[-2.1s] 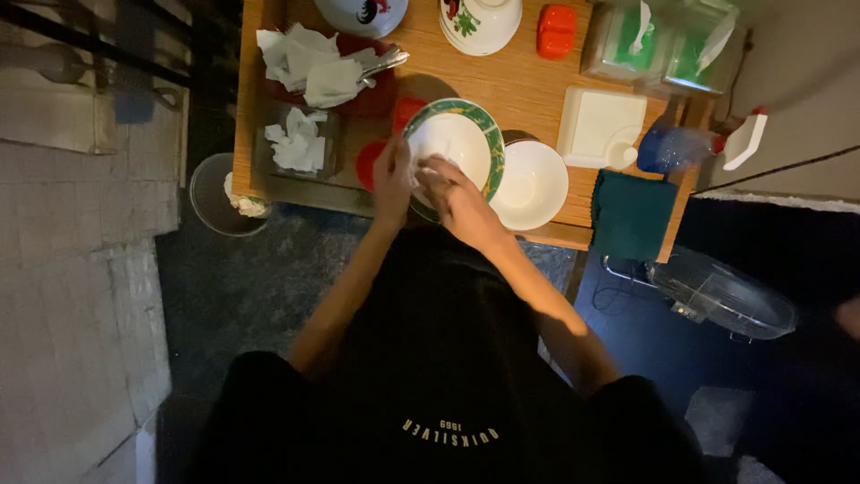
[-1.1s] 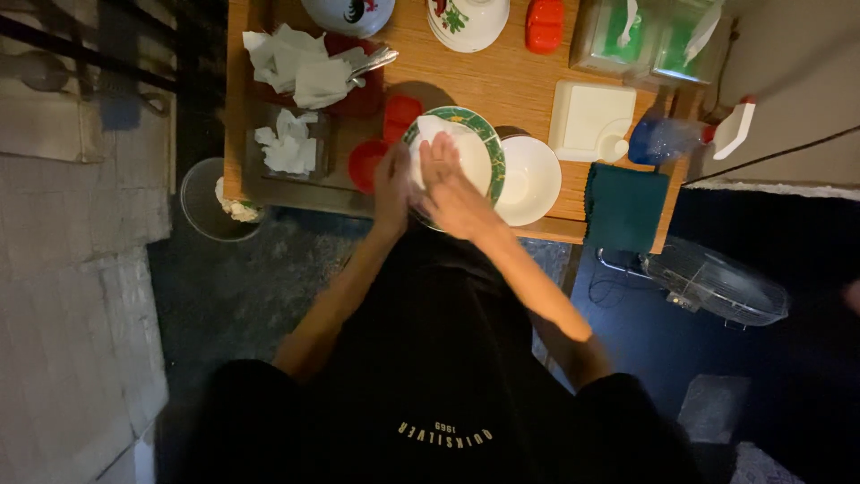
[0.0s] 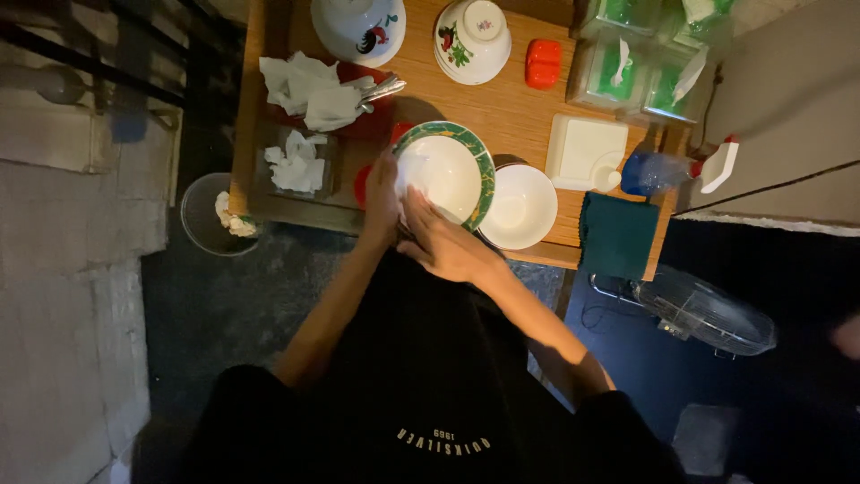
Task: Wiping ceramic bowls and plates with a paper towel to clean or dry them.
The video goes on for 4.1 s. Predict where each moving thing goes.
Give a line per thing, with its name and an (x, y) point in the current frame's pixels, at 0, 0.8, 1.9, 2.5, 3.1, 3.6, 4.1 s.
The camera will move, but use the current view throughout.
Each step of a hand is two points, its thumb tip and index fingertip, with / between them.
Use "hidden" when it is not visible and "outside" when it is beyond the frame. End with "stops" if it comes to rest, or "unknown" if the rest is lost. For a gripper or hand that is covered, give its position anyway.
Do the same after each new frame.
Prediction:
white bowl with green rim: (442, 179) (445, 189) (452, 189) (454, 197) (462, 187) (463, 170) (465, 187)
white paper towel: (411, 177) (448, 175) (428, 190) (436, 189) (468, 172) (469, 170) (461, 178)
left hand: (393, 154)/(398, 143) (406, 164)/(407, 155) (406, 160)/(413, 151) (412, 167)/(419, 160) (415, 155)/(431, 156) (425, 138)/(428, 132) (434, 155)/(430, 152)
right hand: (402, 251)/(401, 199) (424, 223)/(441, 183) (418, 218)/(416, 186) (423, 209)/(415, 200) (454, 174)/(460, 162) (475, 185)/(476, 178) (471, 184)/(470, 182)

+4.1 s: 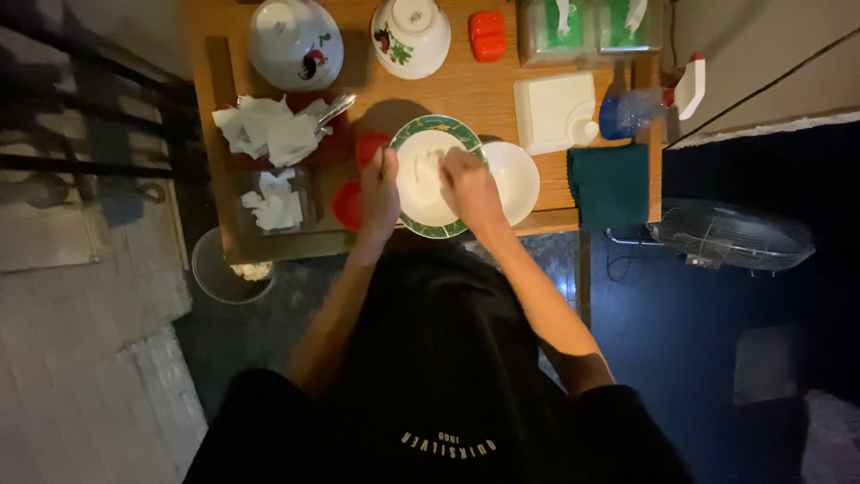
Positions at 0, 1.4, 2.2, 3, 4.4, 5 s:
white bowl with green rim: (435, 175) (431, 177) (425, 167) (422, 164) (404, 174) (411, 160)
white paper towel: (430, 167) (429, 186) (429, 156) (410, 169) (397, 151) (382, 164)
left hand: (395, 151)/(394, 148) (388, 155)/(398, 151) (377, 145)/(382, 140) (370, 149)/(380, 146) (350, 155)/(364, 149) (360, 151)/(362, 135)
right hand: (441, 169)/(440, 168) (421, 216)/(408, 192) (433, 174)/(429, 152) (409, 203)/(413, 208) (394, 202)/(395, 148) (371, 209)/(360, 171)

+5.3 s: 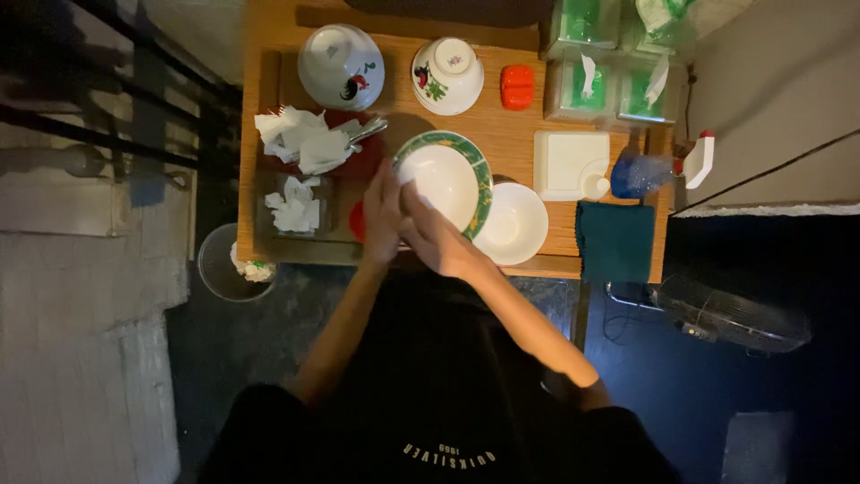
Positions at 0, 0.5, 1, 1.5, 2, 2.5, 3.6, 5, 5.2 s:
white bowl with green rim: (441, 188) (457, 194) (442, 187) (425, 185) (424, 185) (424, 187) (422, 195) (467, 196) (446, 184)
white paper towel: (414, 187) (426, 180) (426, 215) (438, 203) (439, 204) (436, 204) (429, 214) (439, 187) (437, 210)
left hand: (417, 208)/(397, 160) (419, 176)/(417, 161) (393, 161)/(399, 153) (374, 165)/(379, 155) (378, 170)/(384, 161) (372, 174)/(381, 156) (370, 172)/(386, 159) (417, 168)/(427, 176) (394, 154)/(400, 151)
right hand: (394, 221)/(399, 184) (432, 191)/(436, 170) (410, 263)/(418, 221) (426, 259)/(437, 210) (414, 259)/(433, 213) (406, 262)/(426, 212) (407, 281)/(415, 224) (428, 227)/(426, 192) (420, 264)/(426, 216)

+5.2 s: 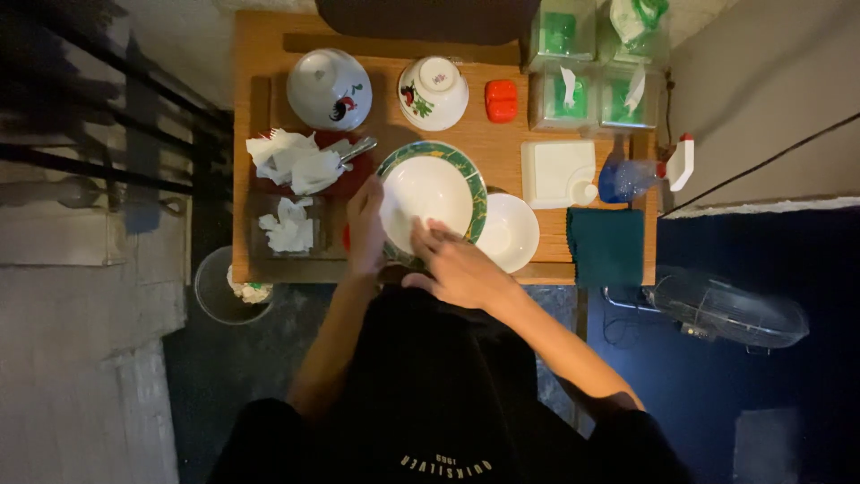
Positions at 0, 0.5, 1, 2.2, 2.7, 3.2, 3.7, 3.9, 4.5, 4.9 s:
white bowl with green rim: (430, 203) (419, 211) (415, 208) (416, 220) (409, 214) (411, 230) (407, 230) (407, 220) (431, 212) (422, 214)
white paper towel: (422, 229) (400, 227) (415, 231) (429, 225) (432, 231) (455, 262) (467, 228) (472, 208) (406, 205) (433, 182)
left hand: (378, 176)/(385, 173) (367, 183)/(387, 191) (359, 179)/(381, 195) (367, 195)/(385, 212) (357, 192)/(371, 195) (344, 183)/(374, 192) (352, 216)/(368, 206) (355, 210)/(374, 204) (395, 216)/(403, 221) (390, 214)/(393, 206)
right hand: (408, 282)/(412, 234) (388, 290)/(389, 238) (396, 278)/(402, 234) (403, 270)/(420, 224) (424, 266)/(417, 240) (426, 268)/(428, 257) (432, 244)/(447, 216) (459, 213)/(476, 198) (410, 263)/(407, 208) (429, 216)/(427, 176)

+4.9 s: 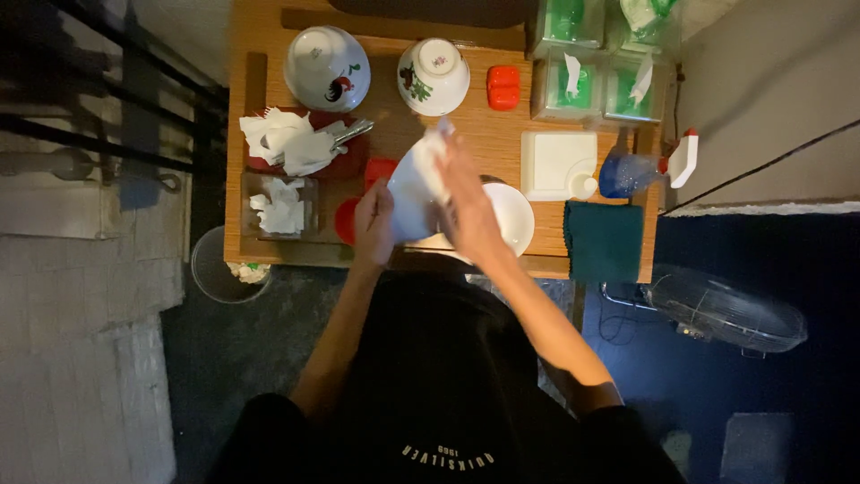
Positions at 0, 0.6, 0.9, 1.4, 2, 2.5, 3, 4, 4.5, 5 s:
white bowl with green rim: (421, 190) (422, 185) (425, 193) (425, 193) (415, 187) (367, 209) (286, 282) (238, 322) (331, 209) (439, 188)
white paper towel: (433, 155) (406, 175) (448, 149) (445, 145) (417, 158) (351, 193) (264, 253) (203, 293) (365, 202) (510, 189)
left hand: (387, 188)/(391, 180) (381, 188)/(394, 184) (383, 186)/(399, 208) (385, 191)/(400, 206) (383, 192)/(402, 208) (331, 218)/(354, 226) (253, 292)/(290, 299) (209, 365)/(252, 353) (275, 237)/(293, 229) (367, 174)/(396, 169)
right hand: (428, 191)/(426, 148) (395, 243)/(395, 195) (446, 181)/(448, 146) (423, 187)/(443, 139) (418, 226)/(410, 160) (360, 277)/(340, 217) (285, 305)/(256, 254) (262, 362)/(208, 318) (357, 246)/(375, 174) (485, 230)/(514, 181)

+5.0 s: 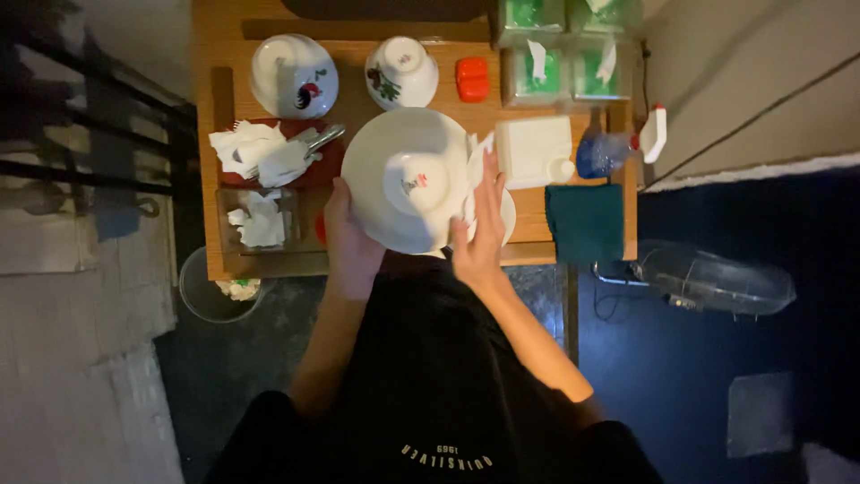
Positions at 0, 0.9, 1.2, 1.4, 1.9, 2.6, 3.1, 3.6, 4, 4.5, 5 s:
white bowl with green rim: (408, 180) (423, 179) (414, 184) (409, 181) (391, 186) (391, 189) (397, 189) (399, 197) (391, 198) (378, 197) (378, 207)
white paper towel: (476, 172) (432, 199) (440, 184) (415, 195) (436, 212) (435, 177) (419, 157) (392, 152) (390, 150) (374, 164) (383, 181)
left hand: (334, 174)/(363, 166) (360, 196)/(383, 180) (363, 196)/(378, 169) (368, 195)/(372, 172) (340, 201)/(349, 182) (342, 193)/(355, 180) (362, 201)/(367, 186) (373, 211)/(375, 200) (372, 213)/(381, 206) (361, 213)/(357, 199) (342, 216)/(343, 207)
right hand: (455, 216)/(478, 163) (401, 253)/(421, 203) (419, 248)/(427, 193) (412, 259)/(399, 209) (428, 253)/(429, 216) (432, 224)/(426, 182) (407, 208)/(410, 158) (388, 215)/(385, 166) (387, 211)/(384, 162) (375, 226)/(367, 175) (390, 236)/(381, 181)

